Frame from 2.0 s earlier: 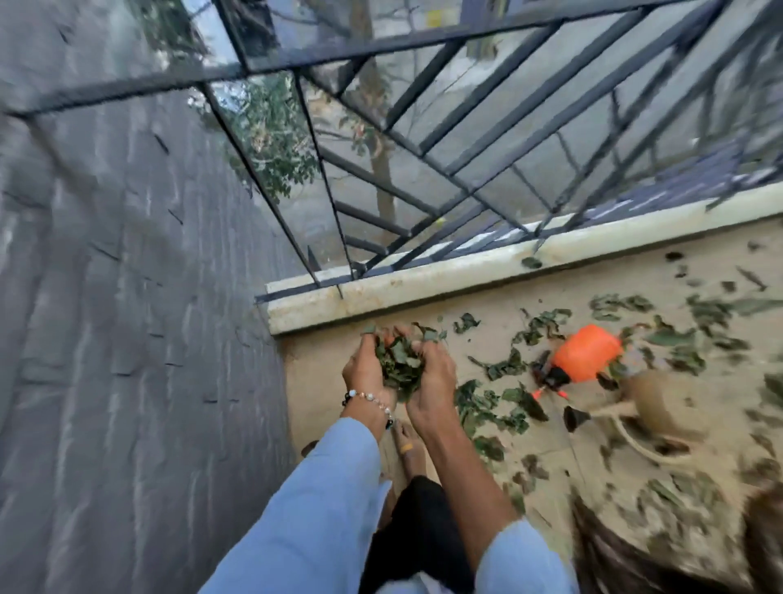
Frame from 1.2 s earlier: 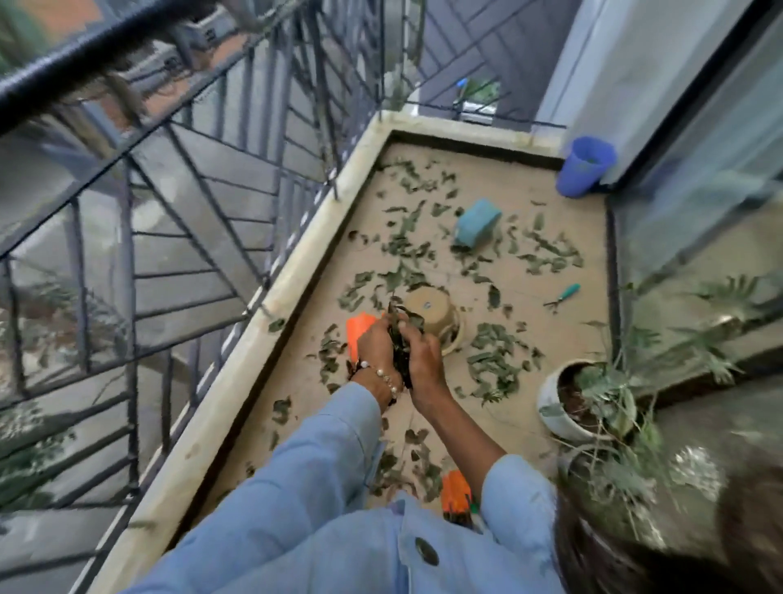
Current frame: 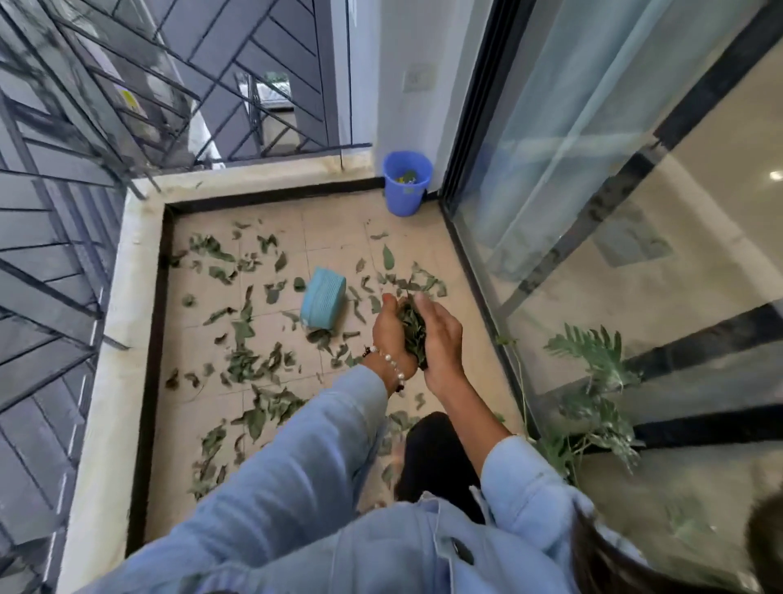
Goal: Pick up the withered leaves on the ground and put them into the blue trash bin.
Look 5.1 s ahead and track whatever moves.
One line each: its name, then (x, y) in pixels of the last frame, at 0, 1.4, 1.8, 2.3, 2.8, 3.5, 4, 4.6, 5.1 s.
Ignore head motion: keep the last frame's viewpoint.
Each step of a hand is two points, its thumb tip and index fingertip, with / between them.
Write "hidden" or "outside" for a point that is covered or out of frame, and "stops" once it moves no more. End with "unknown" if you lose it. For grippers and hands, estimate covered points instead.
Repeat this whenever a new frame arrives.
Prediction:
bunch of withered green leaves: (412, 331) (409, 116) (411, 149) (402, 171) (402, 171) hidden hidden hidden hidden
left hand: (388, 294)/(421, 300) (395, 74)/(407, 75) (406, 110)/(411, 112) (392, 132)/(398, 145) (384, 87)/(389, 90) (317, 146)/(314, 152) (368, 301)/(359, 312) (408, 457)/(403, 467) outside
right hand: (414, 300)/(405, 304) (413, 77)/(411, 77) (416, 118)/(413, 123) (423, 143)/(420, 155) (411, 81)/(408, 89) (320, 120)/(330, 120) (332, 255)/(341, 248) (335, 428)/(334, 422) outside

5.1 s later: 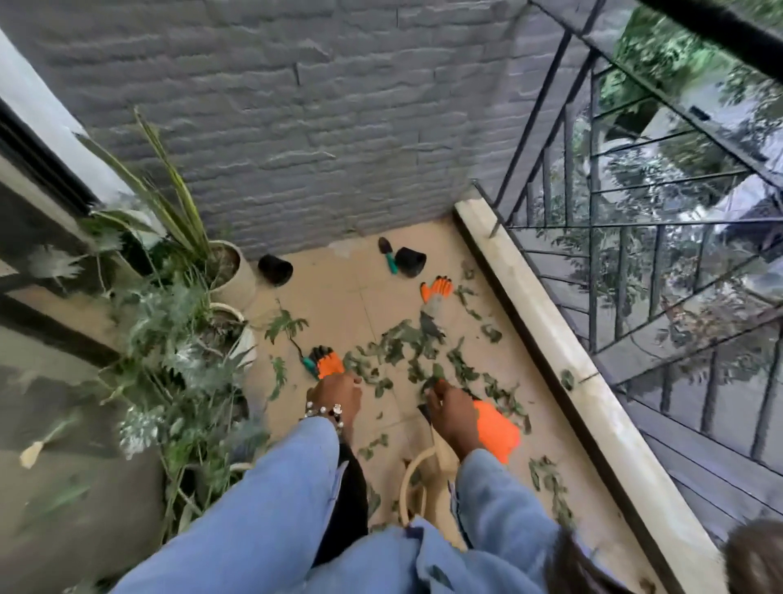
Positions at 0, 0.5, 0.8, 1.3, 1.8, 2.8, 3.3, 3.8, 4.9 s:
left hand: (356, 374)/(357, 366) (354, 224)/(357, 223) (399, 188)/(402, 190) (458, 169)/(460, 172) (454, 242)/(457, 244) (470, 256)/(468, 267) (461, 267)/(460, 266) (460, 270)/(461, 271) (466, 272)/(462, 278)
right hand: (427, 383)/(429, 394) (422, 243)/(421, 254) (448, 220)/(445, 231) (496, 199)/(492, 208) (474, 261)/(475, 264) (462, 264)/(465, 261) (466, 286)/(471, 284) (463, 287)/(463, 286) (469, 289)/(480, 285)

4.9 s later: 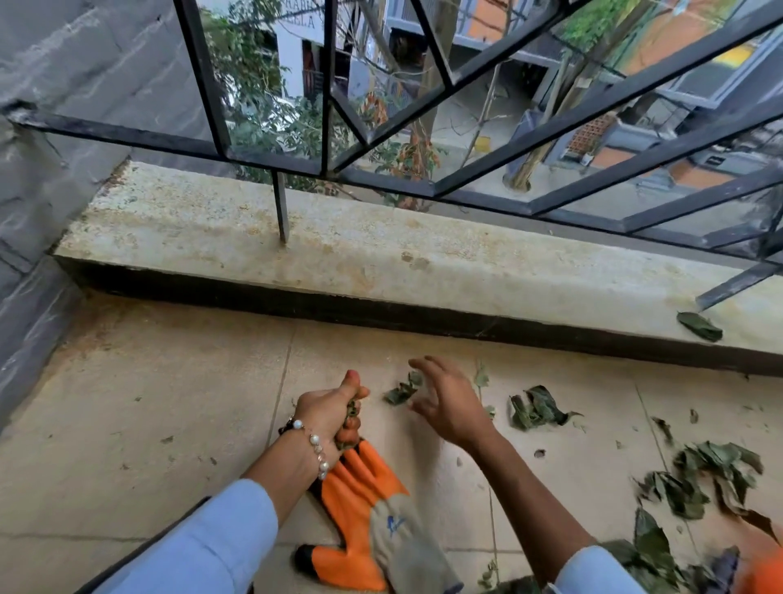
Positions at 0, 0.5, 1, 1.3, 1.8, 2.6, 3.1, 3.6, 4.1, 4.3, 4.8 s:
bunch of withered green leaves: (352, 410) (359, 412) (400, 424) (418, 417) (413, 428) (458, 438) (500, 484) (484, 433) (481, 429) (475, 431) (482, 458)
left hand: (356, 375)/(367, 396) (365, 364)/(371, 385) (398, 362)/(406, 386) (418, 370)/(426, 394) (415, 377)/(429, 405) (449, 388)/(475, 415) (490, 414)/(498, 437) (477, 386)/(490, 414) (471, 379)/(482, 409) (465, 381)/(475, 412) (474, 396)/(488, 431)
right hand: (410, 397)/(409, 358) (403, 394)/(392, 385) (405, 404)/(389, 395) (464, 392)/(450, 387) (484, 408)/(473, 389) (446, 427)/(437, 424) (488, 464)/(481, 448) (517, 435)/(513, 405) (535, 417)/(552, 397) (531, 423)/(534, 413) (476, 462)/(466, 435)

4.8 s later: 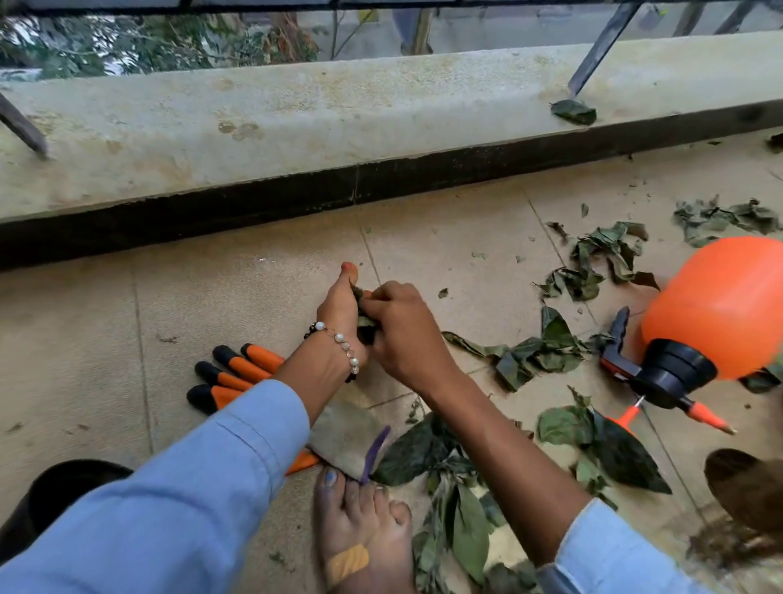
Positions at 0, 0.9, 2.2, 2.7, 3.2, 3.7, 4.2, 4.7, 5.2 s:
bunch of withered green leaves: (365, 314) (440, 228) (374, 396) (372, 457) (440, 511) (409, 526) (439, 520) (460, 516) (509, 527)
left hand: (355, 260)/(379, 289) (470, 132)/(471, 195) (415, 306)/(409, 372) (453, 401)/(418, 440) (511, 465)/(461, 510) (489, 479)/(448, 528) unknown
right hand: (368, 321)/(354, 300) (525, 245)/(511, 231) (406, 483)/(409, 431) (466, 442)/(480, 426) (499, 518)/(505, 507) (411, 549)/(411, 533) unknown

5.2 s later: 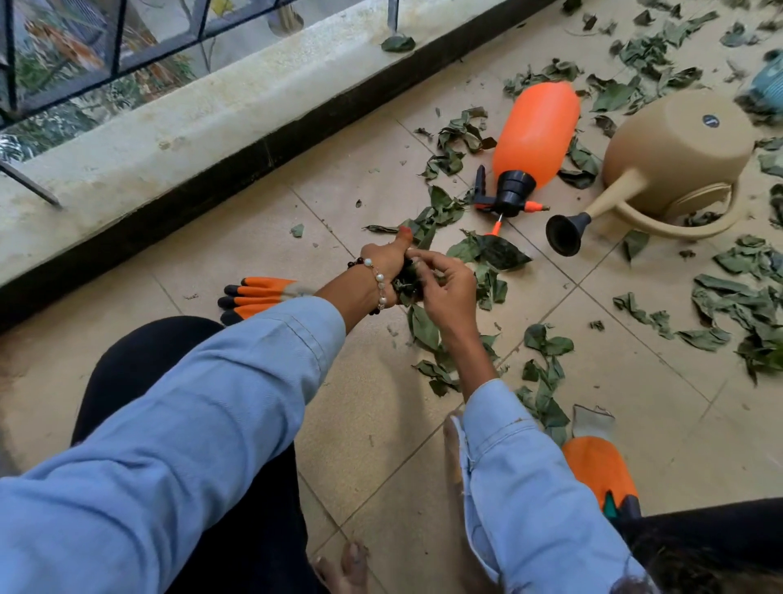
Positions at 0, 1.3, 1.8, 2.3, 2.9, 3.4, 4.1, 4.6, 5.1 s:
bunch of withered green leaves: (410, 280) (459, 314) (453, 311) (418, 310) (420, 299) (484, 246) outside hidden hidden
left hand: (413, 222)/(405, 255) (494, 266)/(484, 300) (477, 295)/(464, 295) (444, 291)/(422, 288) (445, 270)/(437, 279) (486, 235)/(495, 235) outside unknown
right hand: (416, 262)/(407, 253) (470, 313)/(476, 292) (473, 352)/(478, 343) (465, 346)/(471, 339) (495, 329)/(498, 312) (495, 233)/(495, 220) outside unknown

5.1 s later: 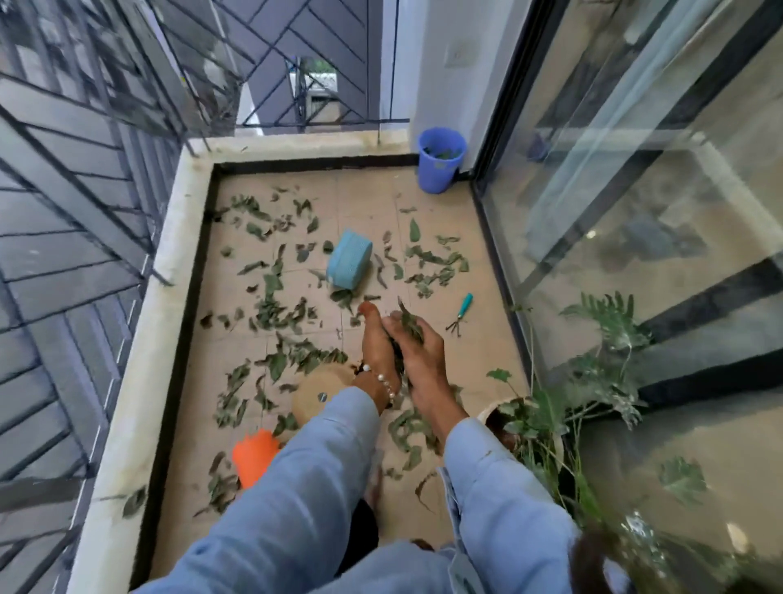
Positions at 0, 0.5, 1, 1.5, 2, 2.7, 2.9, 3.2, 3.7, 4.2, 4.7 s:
bunch of withered green leaves: (401, 340) (437, 181) (462, 77) (448, 59) (449, 109) (444, 108) (444, 108) (444, 108) hidden hidden hidden
left hand: (372, 302)/(406, 307) (411, 147)/(441, 159) (437, 51)/(461, 60) (425, 37)/(448, 53) (429, 96)/(437, 107) (431, 90)/(433, 91) (424, 63)/(427, 64) (397, 61)/(395, 68) (370, 152)/(359, 160) (420, 272)/(411, 285) (428, 421)/(422, 445)
right hand: (387, 298)/(388, 298) (432, 173)/(435, 168) (456, 57)/(465, 49) (438, 54)/(441, 51) (443, 97)/(450, 111) (451, 92)/(450, 95) (444, 63)/(442, 68) (415, 49)/(416, 56) (369, 120)/(372, 122) (377, 226)/(377, 227) (356, 390)/(349, 397)

